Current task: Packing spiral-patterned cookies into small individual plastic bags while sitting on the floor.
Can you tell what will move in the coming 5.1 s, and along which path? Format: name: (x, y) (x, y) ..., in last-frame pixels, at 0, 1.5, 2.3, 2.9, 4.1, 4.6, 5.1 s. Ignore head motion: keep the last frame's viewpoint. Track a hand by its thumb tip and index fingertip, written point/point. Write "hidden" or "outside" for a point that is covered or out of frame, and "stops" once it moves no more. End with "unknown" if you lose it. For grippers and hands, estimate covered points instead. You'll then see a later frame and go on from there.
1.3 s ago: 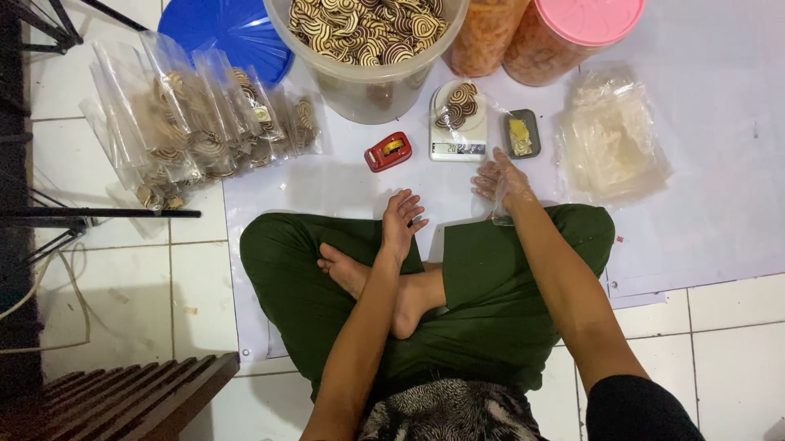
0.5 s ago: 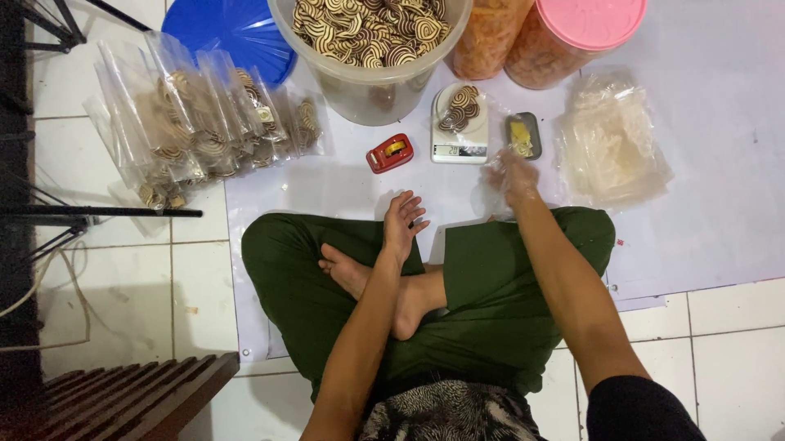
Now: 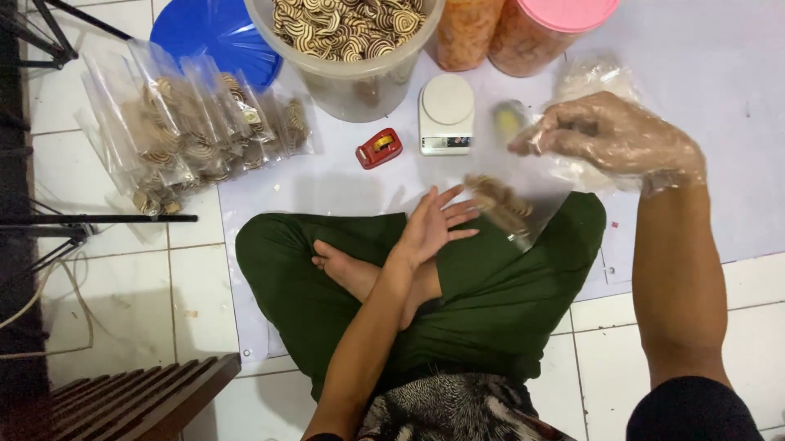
clear plastic bag of spiral cookies: (505, 194) (395, 174) (426, 186) (437, 178) (437, 212) stops
left hand: (431, 189)/(463, 185) (358, 190)/(376, 167) (390, 192)/(403, 179) (395, 179)/(349, 152) (411, 219)/(387, 172) (416, 219)/(414, 216) (446, 216)/(430, 198)
right hand: (538, 147)/(532, 153) (485, 243)/(493, 209) (492, 172)/(472, 163) (485, 154)/(472, 142) (474, 176)/(457, 189) (487, 188)/(458, 215) (494, 183)/(459, 203)

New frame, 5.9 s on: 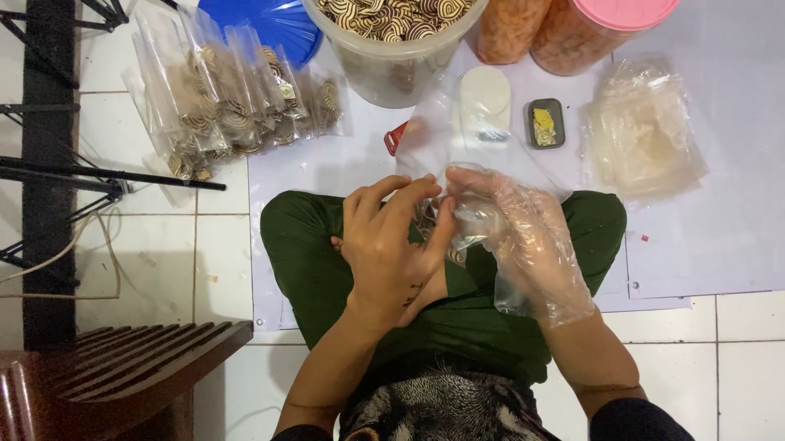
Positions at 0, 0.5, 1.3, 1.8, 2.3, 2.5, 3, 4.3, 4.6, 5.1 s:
clear plastic bag of spiral cookies: (451, 194) (446, 190) (442, 200) (462, 207) (468, 217) (467, 202) (460, 191) (449, 201) (452, 192) (456, 202)
left hand: (449, 198)/(440, 185) (446, 197)/(443, 184) (437, 197)/(436, 200) (398, 191)/(400, 191) (456, 224)/(451, 177) (454, 206)/(463, 202) (452, 216)/(458, 200) (444, 241)/(446, 213) (463, 226)/(441, 212) (445, 238)/(426, 222)
right hand: (504, 180)/(457, 176) (503, 181)/(464, 183) (484, 198)/(458, 200) (509, 201)/(482, 207) (518, 184)/(497, 214) (517, 163)/(533, 153) (458, 212)/(481, 205) (453, 207)/(464, 212) (447, 207)/(462, 212) (457, 209)/(465, 217)

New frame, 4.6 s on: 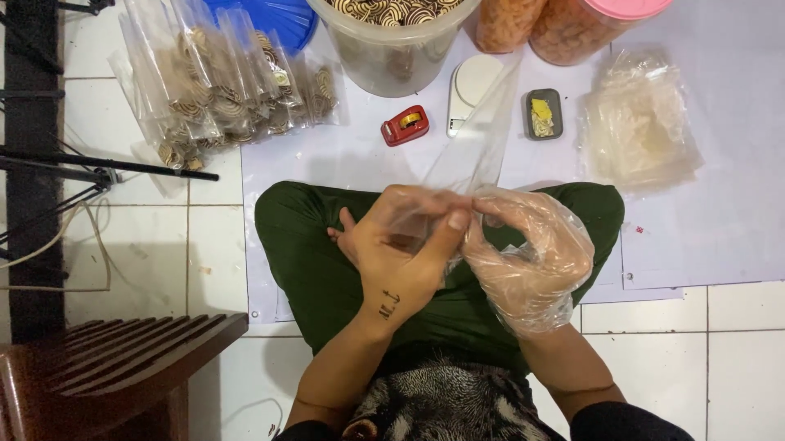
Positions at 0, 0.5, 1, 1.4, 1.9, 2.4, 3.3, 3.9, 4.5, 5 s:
clear plastic bag of spiral cookies: (462, 184) (465, 194) (473, 194) (475, 195) (479, 200) (475, 205) (466, 196) (476, 200) (436, 212) (436, 204)
left hand: (474, 218)/(450, 204) (453, 231)/(434, 214) (469, 218)/(458, 209) (454, 213)/(453, 200) (461, 232)/(459, 210) (473, 226)/(459, 202) (445, 228)/(439, 204) (480, 231)/(465, 208) (414, 233)/(405, 228) (429, 224)/(415, 210)
right hand: (456, 199)/(473, 204) (467, 201)/(476, 209) (463, 195)/(486, 212) (459, 196)/(483, 212) (464, 194)/(487, 223) (502, 199)/(504, 217) (456, 201)/(472, 210) (474, 191)/(479, 220) (503, 194)/(501, 208) (427, 212)/(449, 206)

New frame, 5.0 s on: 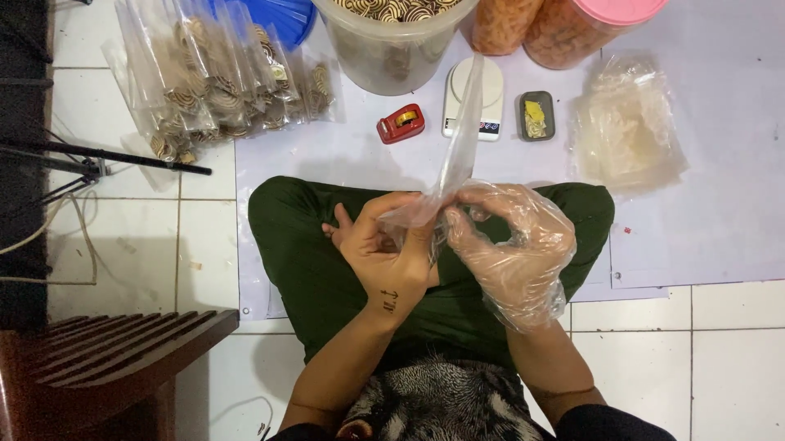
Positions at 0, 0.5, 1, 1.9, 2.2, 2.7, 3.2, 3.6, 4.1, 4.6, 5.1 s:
clear plastic bag of spiral cookies: (442, 196) (459, 192) (416, 198) (461, 173) (468, 179) (464, 170) (465, 160) (464, 172) stops
left hand: (434, 217)/(420, 203) (436, 226)/(434, 207) (400, 207)/(386, 204) (446, 172)/(437, 157) (435, 158)/(442, 151) (415, 157)/(438, 151) (418, 150)/(440, 146) (419, 154)/(433, 130) (417, 147)/(430, 143) (412, 159)/(435, 161) (418, 161)/(427, 151)
right hand: (434, 203)/(456, 197) (459, 184)/(465, 210) (487, 191)/(484, 198) (493, 169)/(511, 173) (517, 156)/(513, 152) (523, 157)/(507, 149) (507, 157)/(505, 124) (508, 154)/(498, 142) (515, 150)/(508, 142) (514, 154)/(502, 152) (500, 159)/(503, 136)

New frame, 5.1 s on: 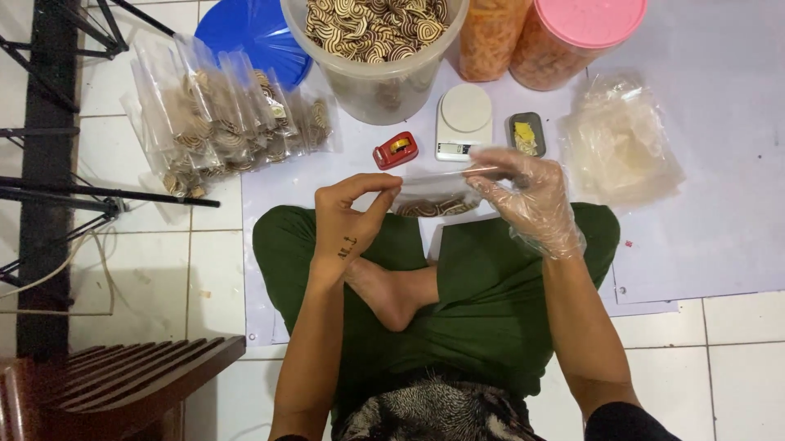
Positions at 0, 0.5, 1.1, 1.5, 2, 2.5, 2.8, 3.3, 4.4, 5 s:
clear plastic bag of spiral cookies: (435, 195) (438, 190) (444, 219) (437, 238) (440, 235) (442, 233) (448, 239) (435, 227) (453, 201) (456, 257)
left hand: (394, 187)/(400, 178) (390, 174)/(404, 166) (399, 209)/(405, 199) (391, 221)/(405, 216) (402, 230)/(404, 215) (396, 217)/(410, 215) (388, 219)/(412, 221) (392, 208)/(403, 196) (441, 186)/(444, 185) (406, 237)/(426, 235)
right hand: (470, 183)/(470, 161) (483, 172)/(482, 168) (487, 204)/(487, 193) (490, 214)/(485, 212) (490, 223)/(485, 218) (495, 208)/(492, 207) (500, 218)/(495, 217) (483, 206)/(484, 199) (464, 187)/(463, 184) (504, 236)/(495, 230)

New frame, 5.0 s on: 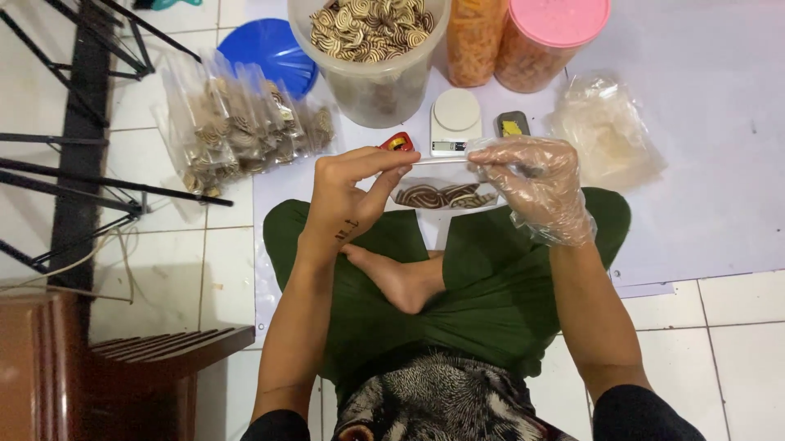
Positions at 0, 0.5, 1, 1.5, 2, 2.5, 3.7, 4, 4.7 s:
clear plastic bag of spiral cookies: (444, 184) (449, 259) (463, 340) (468, 322) (476, 199) (459, 157) (456, 146) (458, 150) (475, 168)
left hand: (402, 166)/(418, 159) (389, 228)/(414, 238) (392, 322)/(398, 314) (393, 310)/(405, 287) (427, 173)/(437, 167) (415, 143)/(421, 125) (407, 125)/(416, 119) (416, 133)/(421, 115) (458, 159)/(461, 156)
right hand: (483, 167)/(476, 162) (494, 235)/(495, 216) (541, 295)/(554, 285) (573, 293)/(553, 284) (547, 173)/(551, 168) (510, 151)/(507, 141) (501, 143)/(503, 118) (502, 136)/(503, 133) (492, 175)/(483, 145)

